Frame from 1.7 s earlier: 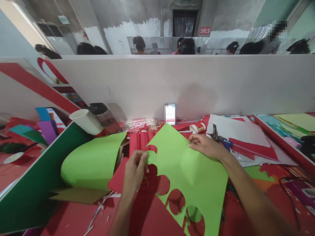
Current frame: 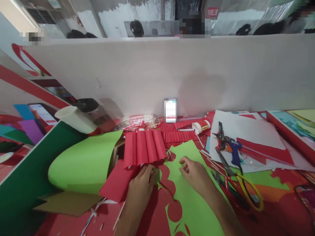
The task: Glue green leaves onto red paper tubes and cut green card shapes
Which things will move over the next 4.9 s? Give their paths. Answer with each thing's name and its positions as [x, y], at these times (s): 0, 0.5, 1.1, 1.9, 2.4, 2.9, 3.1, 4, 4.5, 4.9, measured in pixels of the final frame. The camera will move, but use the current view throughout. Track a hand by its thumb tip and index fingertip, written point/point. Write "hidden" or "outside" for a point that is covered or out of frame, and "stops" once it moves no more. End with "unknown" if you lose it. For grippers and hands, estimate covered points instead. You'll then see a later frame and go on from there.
green card sheet with circular holes: [191, 193] [191, 194] [191, 193] [194, 197] [187, 198] [185, 206] [185, 206] [187, 203] [188, 208] [187, 205]
left hand: [154, 172]/[156, 172] [173, 186]/[177, 180] [176, 192]/[179, 177] [180, 196]/[179, 178] [176, 194]/[177, 181] [173, 194]/[171, 196] [174, 194]/[173, 192] [175, 198]/[176, 181] stops
right hand: [181, 169]/[180, 167] [179, 168]/[179, 165] [178, 168]/[178, 165] [197, 167]/[192, 159] [188, 180]/[180, 173] [180, 176]/[172, 167] [177, 176]/[169, 167] unknown

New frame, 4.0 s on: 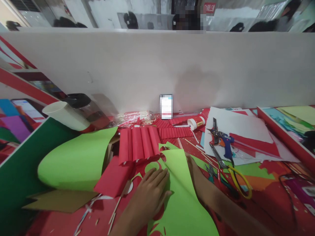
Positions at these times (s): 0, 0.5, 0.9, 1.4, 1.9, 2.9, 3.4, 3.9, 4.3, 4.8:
green card sheet with circular holes: [181, 195] [182, 200] [181, 197] [185, 196] [186, 196] [187, 195] [191, 192] [183, 194] [183, 197] [186, 203]
left hand: [170, 191]/[171, 176] [171, 191]/[171, 178] [171, 192]/[171, 177] [172, 192]/[171, 175] [174, 192]/[172, 173] [166, 184]/[168, 170] [178, 201]/[180, 184] [156, 183]/[161, 185] [140, 188]/[152, 171] [159, 205]/[170, 188]

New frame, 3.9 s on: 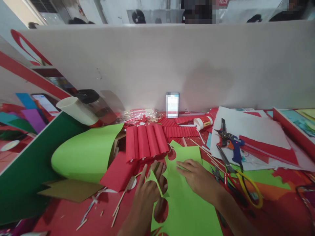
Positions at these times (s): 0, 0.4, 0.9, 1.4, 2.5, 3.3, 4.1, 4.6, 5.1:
green card sheet with circular holes: [186, 195] [187, 199] [190, 207] [189, 210] [187, 189] [189, 187] [188, 190] stops
left hand: [159, 181]/[164, 184] [143, 185]/[156, 170] [162, 204]/[173, 188] [153, 197]/[163, 187] [170, 190]/[176, 177] [175, 185]/[179, 175] [169, 183]/[177, 175] [172, 180]/[176, 178] unknown
right hand: [188, 176]/[175, 171] [188, 176]/[174, 169] [186, 177]/[174, 172] [188, 178]/[174, 173] [183, 178]/[173, 173] [182, 176]/[174, 172] [218, 163]/[218, 166] [222, 157]/[221, 156] [202, 162]/[201, 163]

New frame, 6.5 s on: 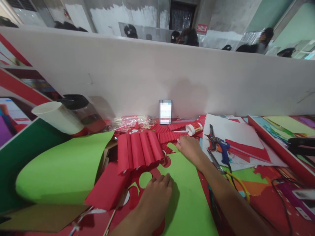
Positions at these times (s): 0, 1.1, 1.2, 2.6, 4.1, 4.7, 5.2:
pink pen: hidden hidden hidden [183, 165] [183, 165] [183, 168] [189, 178]
right hand: [178, 142]/[181, 143] [188, 155]/[190, 149] [190, 157]/[191, 149] [175, 170]/[176, 172] [177, 171]/[179, 174] [177, 174]/[177, 177] [180, 177]/[177, 179]

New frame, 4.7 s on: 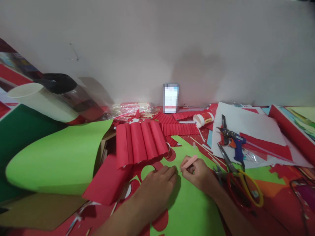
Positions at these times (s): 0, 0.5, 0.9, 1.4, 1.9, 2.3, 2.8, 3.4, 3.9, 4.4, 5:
pink pen: [189, 163] [196, 177] [196, 179] [196, 181] [196, 180] [195, 182] [195, 181] [191, 181] [194, 179] [191, 180] [209, 171]
left hand: [167, 186]/[176, 178] [164, 184]/[177, 178] [162, 183]/[177, 180] [161, 183]/[176, 181] [163, 179]/[180, 180] [162, 176]/[180, 178] [159, 177]/[178, 178] [159, 178]/[178, 179] [160, 178]/[178, 179] [160, 179]/[178, 179] [166, 181]/[175, 181]
right hand: [183, 170]/[182, 173] [186, 175]/[183, 176] [186, 177]/[186, 180] [185, 180]/[186, 183] [186, 180]/[186, 182] [185, 182]/[183, 184] [184, 183]/[182, 183] [181, 183]/[179, 185] [181, 182]/[178, 183] [180, 183]/[177, 183] [195, 170]/[194, 173]

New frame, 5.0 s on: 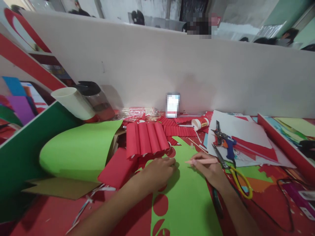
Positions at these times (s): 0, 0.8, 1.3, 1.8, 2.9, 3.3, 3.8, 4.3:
pink pen: [203, 161] [177, 155] [177, 160] [177, 161] [177, 160] [176, 159] stops
left hand: [167, 173]/[175, 173] [181, 182]/[181, 174] [190, 192]/[187, 180] [192, 190]/[189, 180] [192, 191]/[189, 183] [194, 189]/[189, 182] [194, 188]/[189, 181] [192, 188]/[188, 186]
right hand: [192, 160]/[191, 164] [172, 160]/[172, 166] [173, 166]/[172, 172] [173, 168]/[174, 173] [173, 168]/[173, 171] [171, 166]/[171, 170] [171, 165]/[169, 167] [171, 163]/[168, 165]

